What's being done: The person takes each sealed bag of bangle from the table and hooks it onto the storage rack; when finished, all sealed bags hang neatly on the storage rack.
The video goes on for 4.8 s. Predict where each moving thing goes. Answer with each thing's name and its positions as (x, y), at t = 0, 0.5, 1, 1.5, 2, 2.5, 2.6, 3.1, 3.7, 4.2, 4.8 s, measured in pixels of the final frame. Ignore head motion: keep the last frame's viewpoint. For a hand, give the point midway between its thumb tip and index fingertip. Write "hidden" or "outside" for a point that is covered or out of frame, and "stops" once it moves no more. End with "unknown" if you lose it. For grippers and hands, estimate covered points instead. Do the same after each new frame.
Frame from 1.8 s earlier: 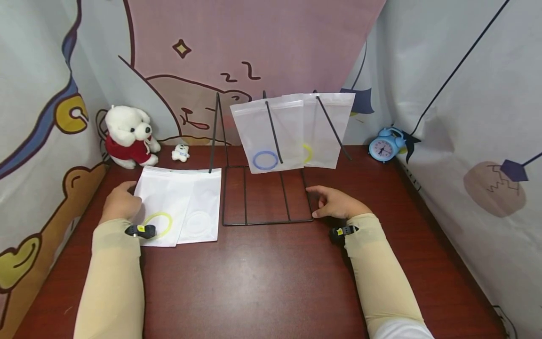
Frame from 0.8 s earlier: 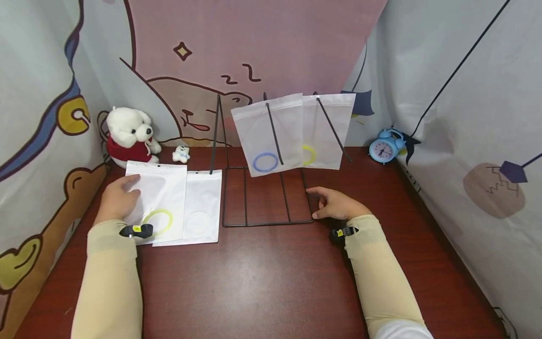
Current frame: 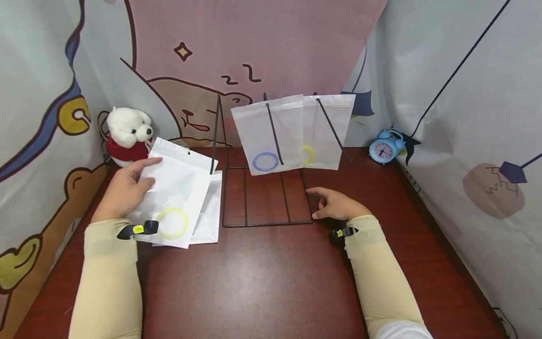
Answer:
sealed bag with yellow bangle: (175, 193) (187, 191) (189, 197) (194, 201) (198, 197) (199, 195) (200, 193) (206, 183) (215, 185) stops
left hand: (160, 169) (173, 170) (174, 180) (177, 183) (181, 179) (183, 177) (183, 175) (188, 169) (199, 180) (205, 191) (207, 194)

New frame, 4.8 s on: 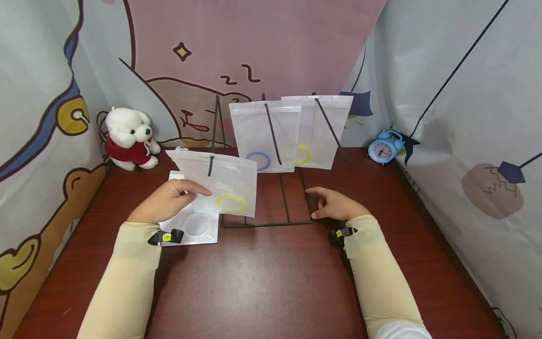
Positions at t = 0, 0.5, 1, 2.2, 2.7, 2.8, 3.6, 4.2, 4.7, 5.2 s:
sealed bag with yellow bangle: (217, 184) (216, 177) (214, 166) (213, 162) (213, 159) (214, 159) (213, 153) (213, 145) (216, 137) (216, 137)
left hand: (206, 194) (204, 189) (204, 183) (205, 183) (207, 185) (208, 187) (207, 185) (205, 179) (199, 179) (177, 179)

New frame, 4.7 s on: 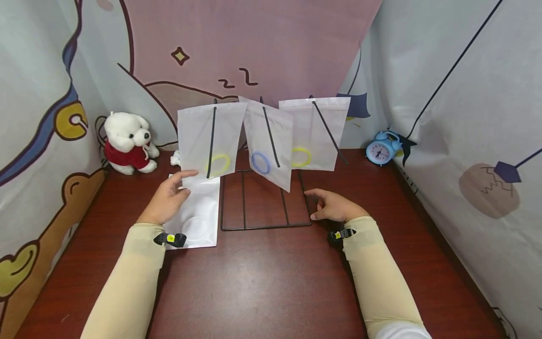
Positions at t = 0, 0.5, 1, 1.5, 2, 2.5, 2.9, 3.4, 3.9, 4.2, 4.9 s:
sealed bag with white bangle: (192, 211) (192, 211) (190, 210) (189, 211) (190, 211) (183, 208) (177, 207) (170, 205) (164, 202) (162, 199) (164, 195)
left hand: (198, 182) (176, 182) (178, 196) (182, 199) (181, 199) (172, 194) (164, 188) (153, 184) (143, 182) (139, 181) (143, 176)

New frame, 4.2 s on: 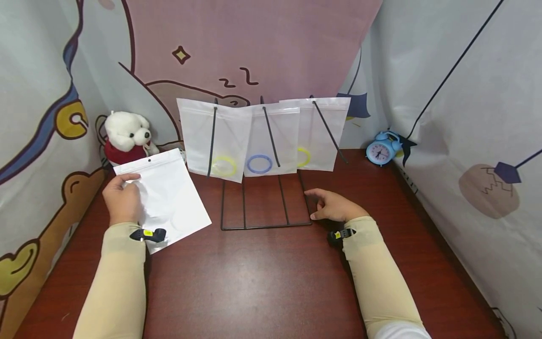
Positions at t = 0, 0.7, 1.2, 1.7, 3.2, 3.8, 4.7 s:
sealed bag with white bangle: (163, 199) (165, 195) (177, 192) (186, 190) (203, 210) (207, 204) (218, 189)
left hand: (140, 181) (143, 175) (156, 171) (165, 169) (180, 188) (184, 180) (203, 184)

